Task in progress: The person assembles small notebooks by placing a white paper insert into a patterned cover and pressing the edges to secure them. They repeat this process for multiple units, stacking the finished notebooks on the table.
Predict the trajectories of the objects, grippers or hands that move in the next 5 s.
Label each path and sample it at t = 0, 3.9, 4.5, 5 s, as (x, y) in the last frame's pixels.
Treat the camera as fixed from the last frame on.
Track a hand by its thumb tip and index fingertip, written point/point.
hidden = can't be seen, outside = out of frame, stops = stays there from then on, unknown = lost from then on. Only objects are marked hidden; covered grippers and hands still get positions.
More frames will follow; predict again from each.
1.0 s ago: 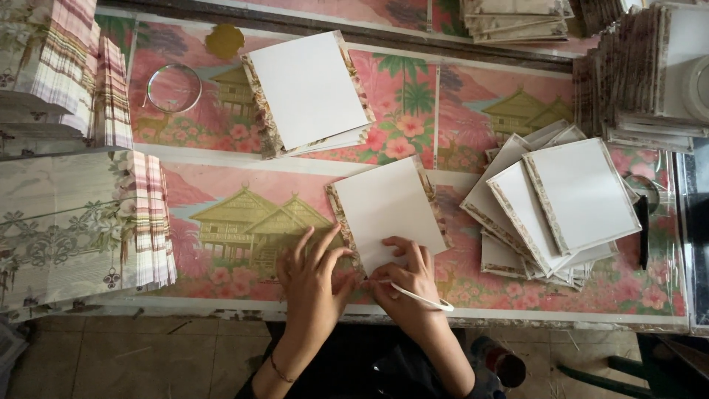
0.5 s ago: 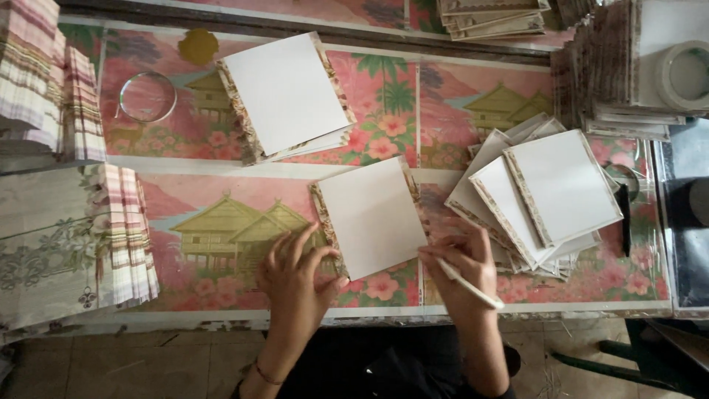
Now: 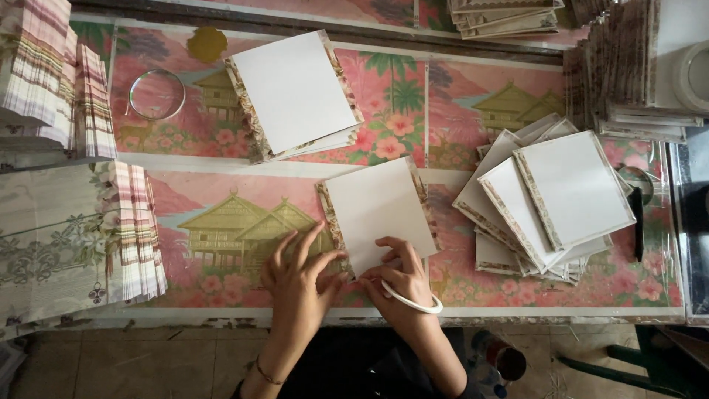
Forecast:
white card with floral borders: (378, 217) (387, 252) (398, 228) (398, 228)
thin white tape roll: (411, 297) hidden (429, 337) (431, 306)
left hand: (345, 276)/(345, 258) (350, 298)/(350, 287) (363, 285)/(359, 269) (365, 287)/(362, 272)

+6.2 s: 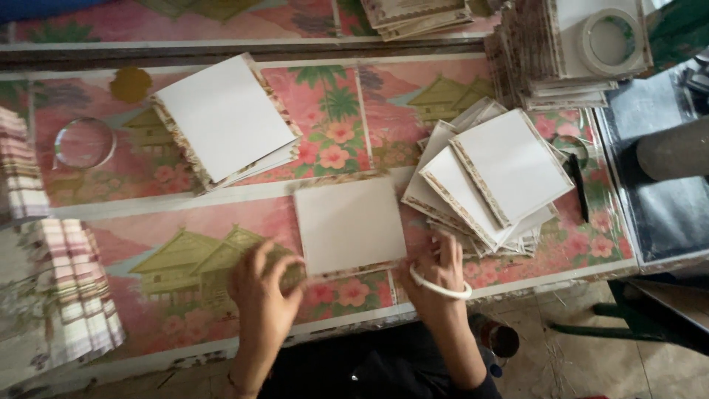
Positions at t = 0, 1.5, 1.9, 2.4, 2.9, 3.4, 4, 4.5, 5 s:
thin white tape roll: (440, 283) (390, 299) (461, 246) (452, 251) (390, 308) (393, 318) (391, 297) (458, 249) (431, 268)
left hand: (307, 284)/(302, 268) (333, 297)/(319, 275) (335, 298)/(319, 281) (331, 298)/(317, 281) (304, 258)/(283, 235) (328, 288)/(322, 273) (333, 293)/(324, 274) (334, 297)/(322, 274) (305, 287)/(294, 267)
right hand: (406, 263)/(413, 262) (348, 285)/(350, 283) (420, 235)/(421, 231) (418, 238)/(420, 237) (358, 290)/(361, 290) (347, 299)/(348, 289) (350, 278)/(353, 278) (412, 238)/(416, 235) (404, 250)/(408, 251)

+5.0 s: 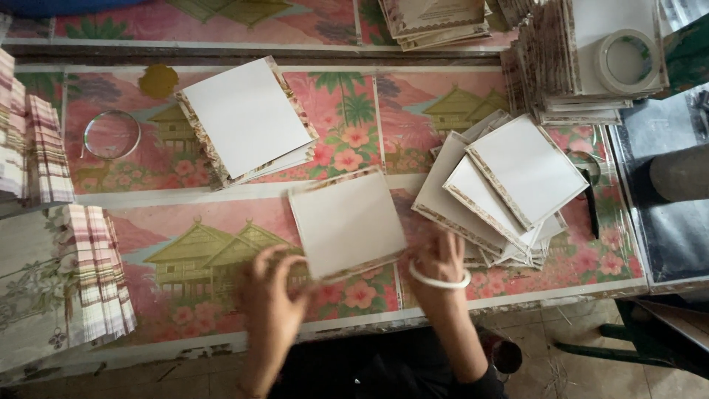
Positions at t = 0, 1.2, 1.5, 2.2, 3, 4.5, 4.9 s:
white card with floral borders: (348, 224) (337, 223) (368, 299) (509, 189) stops
white card with floral borders: (247, 119) (247, 119) (247, 119) (270, 147) (331, 234) (333, 230) (341, 233)
thin white tape roll: (439, 275) (456, 348) (453, 362) (564, 295) (362, 307) (429, 282) (382, 316)
left hand: (313, 287)/(304, 266) (381, 285)/(369, 239) (394, 391)/(402, 316) (300, 228)/(295, 189) (297, 289)/(297, 277) (299, 288)/(289, 272) (336, 285)/(323, 270)
right hand: (413, 256)/(416, 257) (414, 310)/(415, 306) (409, 335)/(423, 314) (525, 242)/(560, 234) (318, 295)/(319, 295) (397, 264)/(402, 268) (351, 302)/(354, 301)

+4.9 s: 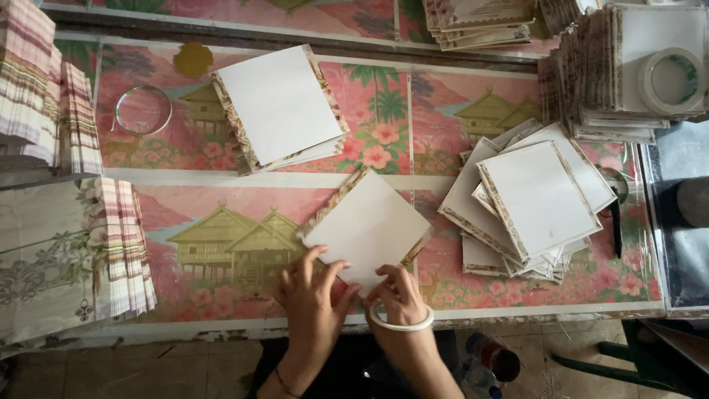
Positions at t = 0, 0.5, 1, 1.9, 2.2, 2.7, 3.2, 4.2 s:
white card with floral borders: (367, 231) (359, 223) (357, 224) (357, 226) (363, 224) (344, 216) stops
thin white tape roll: (401, 317) (402, 328) (400, 302) (462, 259) (441, 291) (382, 314) (401, 305) (399, 296)
left hand: (356, 282)/(345, 266) (344, 289)/(335, 270) (346, 292)/(337, 278) (339, 294)/(336, 281) (310, 268)/(300, 250) (328, 275)/(324, 266) (339, 285)/(327, 267) (342, 285)/(339, 281)
right hand: (370, 300)/(373, 300) (362, 299)/(361, 294) (360, 281)/(363, 280) (424, 243)/(426, 238) (405, 277)/(417, 273) (342, 299)/(340, 278) (360, 278)/(362, 276) (355, 275)/(359, 277)

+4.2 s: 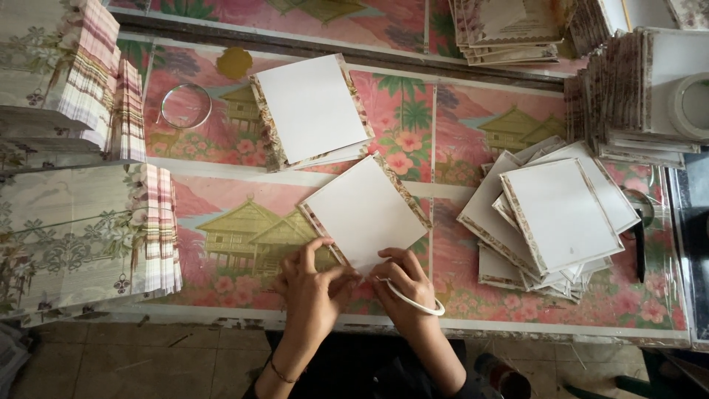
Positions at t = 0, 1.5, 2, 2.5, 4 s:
white card with floral borders: (364, 218) (360, 215) (360, 215) (368, 218) (393, 251)
thin white tape roll: (414, 298) (468, 262) (467, 251) (450, 281) hidden
left hand: (358, 284)/(356, 280) (342, 278)/(315, 236) (335, 279)/(310, 240) (319, 269)/(293, 223) (353, 299)/(358, 271)
right hand: (372, 274)/(376, 277) (424, 249)/(424, 244) (427, 236)/(431, 236) (425, 256)/(427, 252) (368, 319)/(363, 314)

